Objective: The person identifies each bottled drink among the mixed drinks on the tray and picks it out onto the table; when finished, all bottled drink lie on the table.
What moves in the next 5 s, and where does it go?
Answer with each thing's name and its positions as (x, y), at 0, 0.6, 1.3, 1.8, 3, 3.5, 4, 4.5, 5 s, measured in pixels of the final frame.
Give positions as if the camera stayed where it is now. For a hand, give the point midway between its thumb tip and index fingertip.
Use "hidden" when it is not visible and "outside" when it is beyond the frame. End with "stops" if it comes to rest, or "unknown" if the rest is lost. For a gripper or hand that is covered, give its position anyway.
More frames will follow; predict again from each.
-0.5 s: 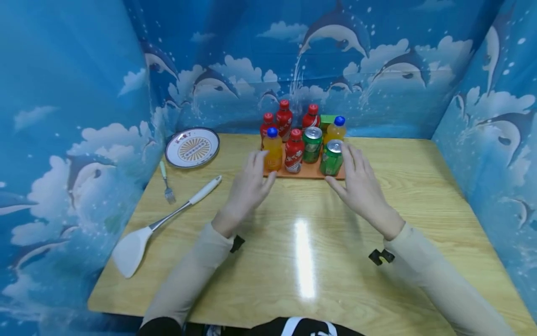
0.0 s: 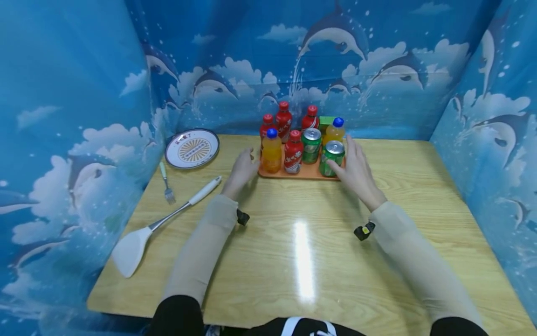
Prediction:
orange drink bottle with blue cap: (335, 134) (335, 134) (335, 134) (335, 134) (335, 134) (334, 134) (333, 133) (339, 129) (350, 123)
right hand: (338, 146) (335, 150) (335, 150) (340, 148) (343, 127) (335, 127) (332, 128) (340, 118) (352, 110)

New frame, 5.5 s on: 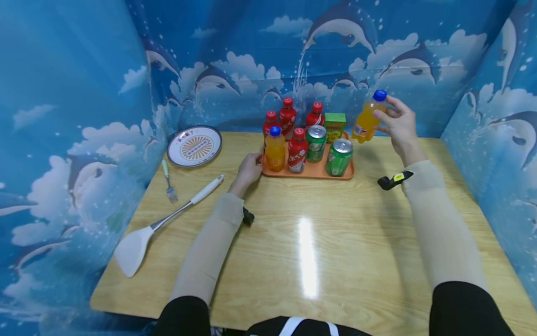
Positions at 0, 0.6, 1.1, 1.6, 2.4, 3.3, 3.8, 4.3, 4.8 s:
right hand: (377, 102) (377, 103) (375, 108) (376, 111) (384, 101) (305, 136) (299, 144) (298, 147) (299, 142)

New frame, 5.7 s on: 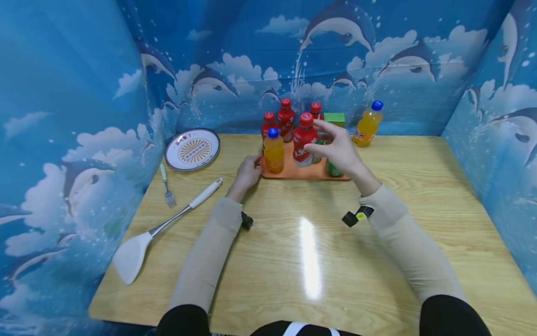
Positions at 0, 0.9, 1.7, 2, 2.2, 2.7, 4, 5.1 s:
red drink bottle: (305, 140) (332, 127) (367, 121) (380, 120) (389, 121) (399, 121) (393, 126) (393, 126)
right hand: (308, 131) (339, 116) (376, 110) (391, 110) (399, 111) (406, 112) (400, 117) (350, 108)

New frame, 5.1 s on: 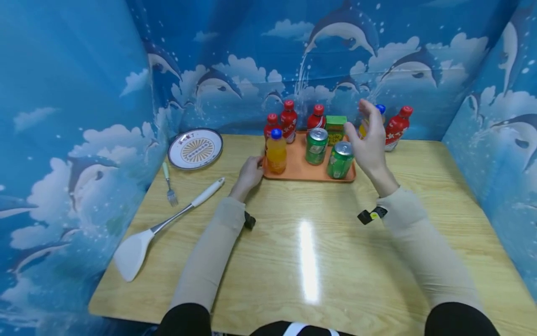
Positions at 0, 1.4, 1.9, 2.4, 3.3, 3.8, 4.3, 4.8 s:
orange drink bottle with blue cap: (277, 152) (276, 152) (276, 152) (277, 149) (293, 138) (308, 134) (332, 125) (365, 119)
right hand: (353, 110) (276, 142) (276, 142) (277, 138) (296, 126) (313, 119) (340, 109) (372, 102)

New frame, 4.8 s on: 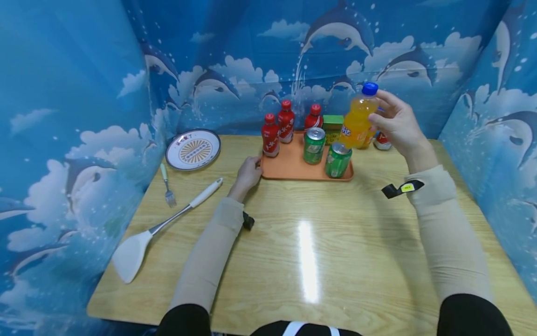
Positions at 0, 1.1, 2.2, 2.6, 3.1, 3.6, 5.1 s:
orange drink bottle with blue cap: (361, 118) (374, 139) (374, 144) stops
right hand: (368, 101) (378, 128) (380, 132) (382, 118) (317, 123) (287, 126) (269, 128)

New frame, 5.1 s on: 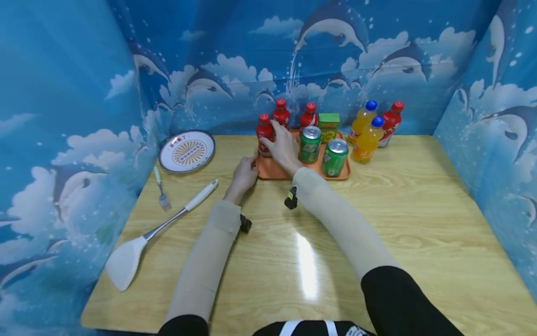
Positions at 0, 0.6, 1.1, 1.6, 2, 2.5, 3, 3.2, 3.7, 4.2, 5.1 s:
red drink bottle: (265, 136) (268, 133) (271, 133) (273, 142) (280, 143) (301, 132) (333, 125) (346, 122) (377, 125) (398, 130) (398, 133)
right hand: (264, 127) (268, 124) (272, 125) (275, 134) (284, 133) (310, 119) (340, 113) (354, 111) (387, 114) (407, 120) (407, 124)

